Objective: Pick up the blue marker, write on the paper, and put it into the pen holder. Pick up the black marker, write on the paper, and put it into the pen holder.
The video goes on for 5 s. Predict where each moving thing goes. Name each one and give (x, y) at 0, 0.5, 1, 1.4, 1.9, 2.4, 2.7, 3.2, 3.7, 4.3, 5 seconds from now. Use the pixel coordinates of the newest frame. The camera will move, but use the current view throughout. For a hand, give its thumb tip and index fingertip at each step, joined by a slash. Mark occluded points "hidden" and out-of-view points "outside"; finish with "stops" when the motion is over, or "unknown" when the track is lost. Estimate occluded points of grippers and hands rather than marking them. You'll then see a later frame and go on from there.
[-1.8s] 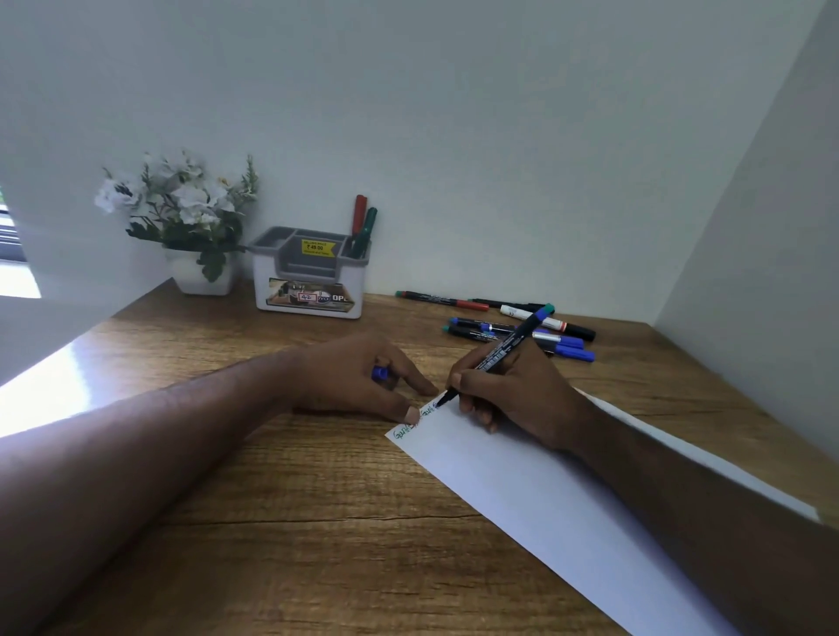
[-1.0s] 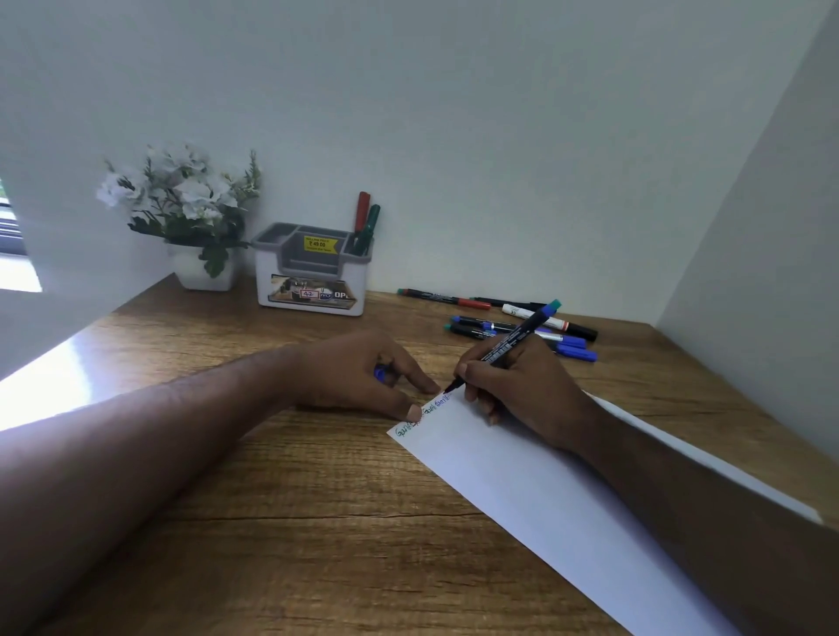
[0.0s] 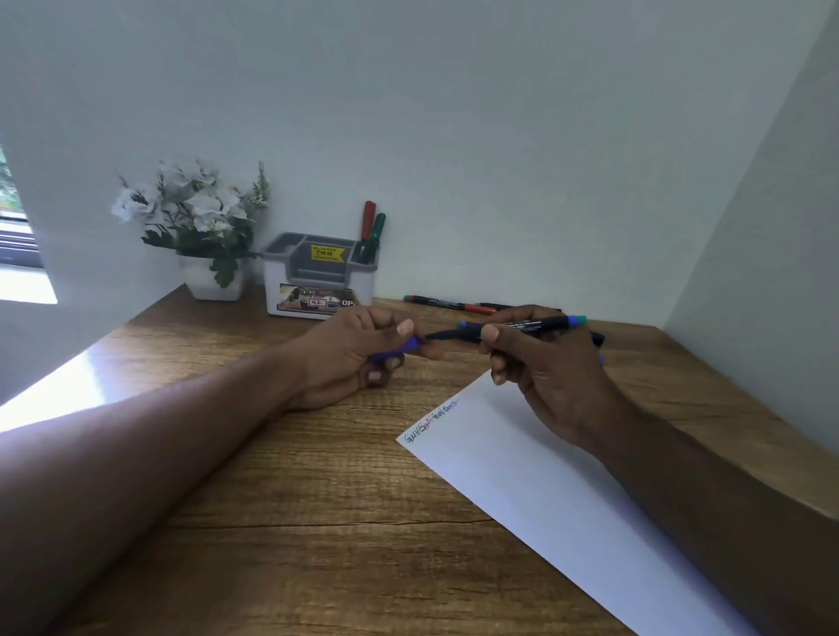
blue-capped marker: (505, 329) (459, 342) (360, 194) (330, 239) (341, 258) stops
black marker with green end: (479, 337) (479, 337) (479, 337) (479, 337) (479, 337) (499, 346) (468, 267) (499, 328) (535, 335) (489, 345) (486, 348)
left hand: (413, 327)/(427, 338) (419, 313)/(436, 337) (280, 285)/(295, 268) (270, 285)/(284, 271) (340, 301)/(349, 299) (428, 374)/(433, 360) (440, 345)/(446, 306) (428, 364)/(442, 376) (416, 364)/(422, 377) (423, 421)/(437, 376) (422, 419)/(438, 376)
right hand: (484, 331)/(487, 328) (424, 355)/(422, 341) (359, 223)/(367, 235) (355, 218)/(336, 205) (439, 264)/(429, 263) (513, 345)/(492, 324) (472, 287)/(454, 266) (445, 322)/(426, 343) (480, 344)/(484, 334) (443, 372)/(444, 378) (441, 375)/(442, 382)

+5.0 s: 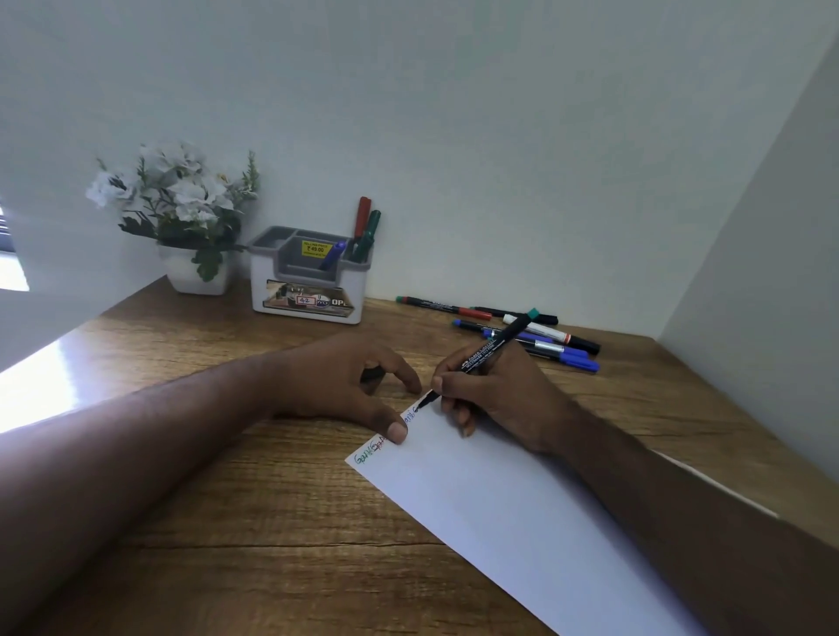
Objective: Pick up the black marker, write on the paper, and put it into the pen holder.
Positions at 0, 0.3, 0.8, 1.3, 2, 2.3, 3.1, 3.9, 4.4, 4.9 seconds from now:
black marker with green end: (481, 357) (482, 357) (484, 356) (486, 352) (489, 349) (483, 339) (479, 344) (478, 326) (443, 343) (434, 356)
left hand: (411, 429)/(430, 383) (414, 431)/(431, 383) (416, 433)/(425, 392) (410, 430)/(425, 390) (410, 429)/(424, 389) (412, 428)/(424, 390) (409, 430)/(424, 390) (378, 321)/(416, 313) (384, 330)/(422, 296) (391, 328)/(414, 309)
right hand: (433, 382)/(434, 390) (434, 382)/(434, 391) (435, 379)/(437, 387) (438, 377)/(440, 385) (442, 372)/(444, 381) (443, 376)/(445, 369) (437, 374)/(433, 384) (444, 337)/(442, 326) (424, 353)/(421, 339) (388, 368)/(379, 357)

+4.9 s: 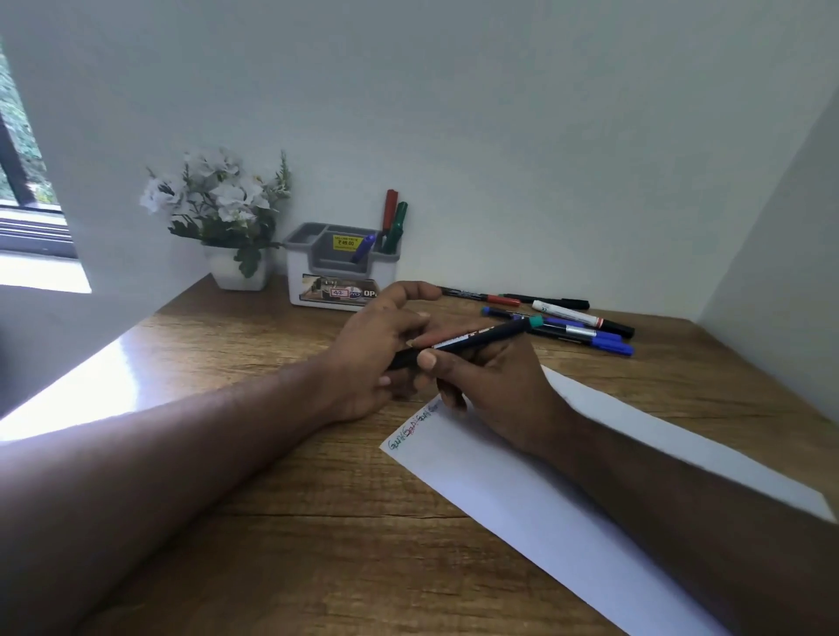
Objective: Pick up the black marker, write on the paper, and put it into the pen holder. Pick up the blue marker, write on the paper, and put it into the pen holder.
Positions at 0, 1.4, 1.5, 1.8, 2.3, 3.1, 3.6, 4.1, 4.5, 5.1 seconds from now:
black marker with green end: (465, 342) (300, 234) (290, 234) stops
blue-capped marker: (557, 328) (557, 328) (557, 328) (557, 328) (534, 327) (466, 302) (518, 337) (541, 331) (529, 340) (528, 342)
left hand: (423, 316)/(444, 297) (314, 280)/(324, 264) (313, 280)/(324, 268) (374, 293)/(388, 290) (447, 340)/(458, 325) (447, 322)/(469, 292) (482, 350)/(492, 310) (444, 416)/(458, 375) (440, 410)/(456, 374) (440, 410)/(455, 375)
right hand: (422, 354)/(413, 343) (291, 226)/(276, 189) (303, 229)/(287, 188) (450, 262)/(440, 255) (537, 327)/(517, 316) (465, 305)/(489, 285) (508, 301)/(489, 327) (498, 334)/(508, 338) (486, 355)/(486, 361) (482, 363)/(483, 369)

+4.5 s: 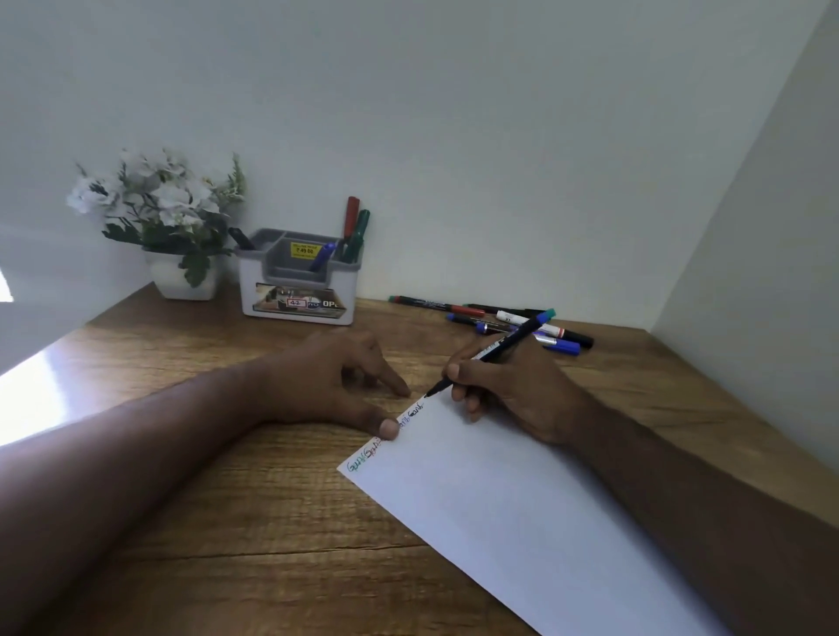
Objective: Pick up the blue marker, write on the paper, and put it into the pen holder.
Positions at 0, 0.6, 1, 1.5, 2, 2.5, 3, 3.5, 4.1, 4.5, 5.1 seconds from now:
blue-capped marker: (492, 351) (489, 355) (490, 353) (492, 352) (494, 350) (491, 356) (494, 351) (501, 309) (462, 326) (444, 349) (453, 322)
left hand: (398, 428)/(417, 388) (399, 428)/(416, 390) (400, 428)/(416, 391) (397, 427)/(416, 391) (397, 429)/(414, 391) (400, 429)/(415, 390) (398, 430)/(414, 392) (361, 357)/(401, 300) (401, 389)/(423, 278) (408, 393)/(425, 276) (409, 355)/(398, 368)
right hand: (448, 368)/(448, 375) (444, 376)/(444, 382) (446, 373)/(447, 380) (448, 373)/(451, 379) (449, 372)/(452, 377) (445, 377)/(447, 385) (448, 367)/(449, 375) (467, 319)/(452, 316) (434, 326)/(434, 333) (410, 360)/(409, 363) (415, 327)/(415, 347)

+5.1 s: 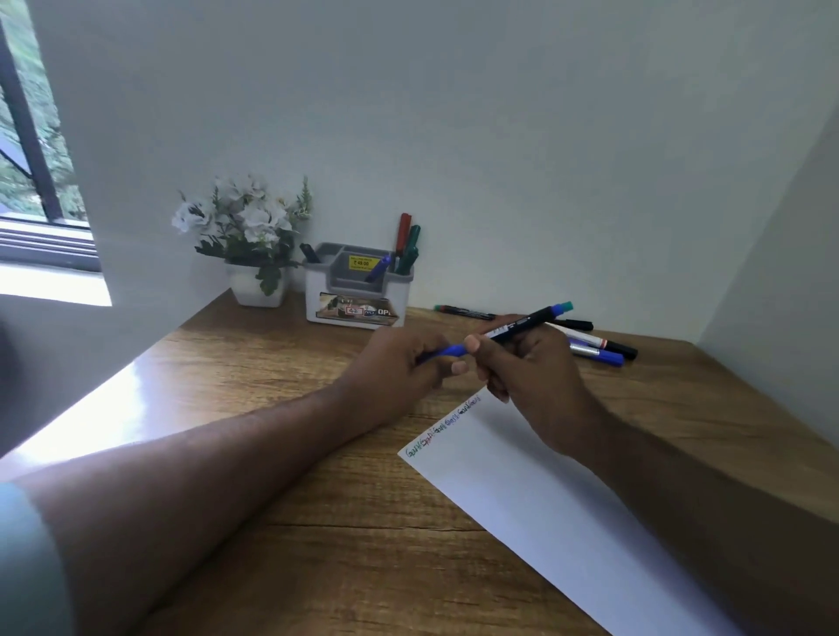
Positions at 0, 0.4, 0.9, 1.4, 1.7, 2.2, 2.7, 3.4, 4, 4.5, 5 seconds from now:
blue-capped marker: (505, 332) (477, 234) (347, 212) (347, 249) (346, 240) (386, 258) (379, 251) stops
blue-capped marker: (533, 335) (533, 335) (533, 335) (533, 335) (533, 335) (533, 335) (533, 335) (507, 335) (522, 300) (600, 317) (545, 339)
left hand: (463, 361)/(453, 372) (369, 300)/(368, 284) (346, 301)/(351, 294) (350, 304)/(356, 300) (350, 305)/(356, 304) (357, 307)/(362, 300) (386, 316)/(400, 305) (416, 347)/(428, 326) (487, 335)/(493, 322) (457, 338)/(437, 366) (468, 400)/(482, 385)
right hand: (469, 335)/(470, 354) (479, 268)/(456, 212) (353, 217)/(316, 146) (317, 209)/(304, 209) (330, 199)/(327, 198) (384, 220)/(378, 206) (481, 238)/(475, 228) (488, 329)/(501, 324) (508, 296)/(499, 298) (570, 310)/(539, 320) (502, 356)/(502, 365)

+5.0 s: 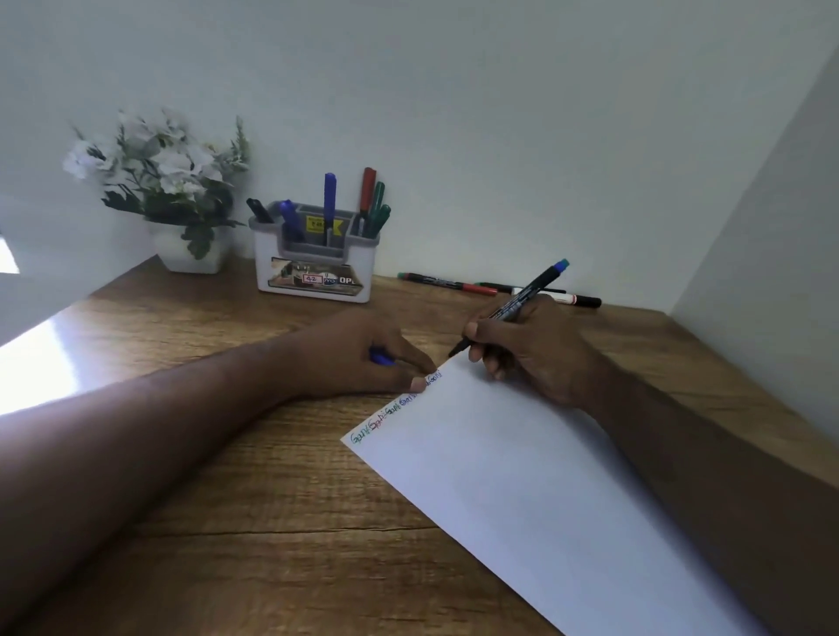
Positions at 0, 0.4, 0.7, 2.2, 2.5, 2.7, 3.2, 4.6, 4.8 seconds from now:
blue-capped marker: (511, 307) (504, 317) (505, 318) (508, 315) (509, 314) (510, 313) (514, 311) (462, 321) (456, 323)
left hand: (427, 377)/(444, 360) (427, 379)/(446, 365) (428, 377)/(448, 362) (426, 377)/(449, 359) (428, 377)/(450, 361) (428, 375)/(450, 361) (427, 378)/(448, 361) (414, 297)/(439, 295) (408, 289)/(432, 293)
right hand: (466, 327)/(466, 338) (461, 339)/(462, 349) (460, 341)/(464, 350) (466, 338)/(470, 345) (467, 335)/(470, 341) (470, 335)/(472, 343) (469, 331)/(470, 342) (426, 330)/(420, 318) (418, 331)/(411, 323)

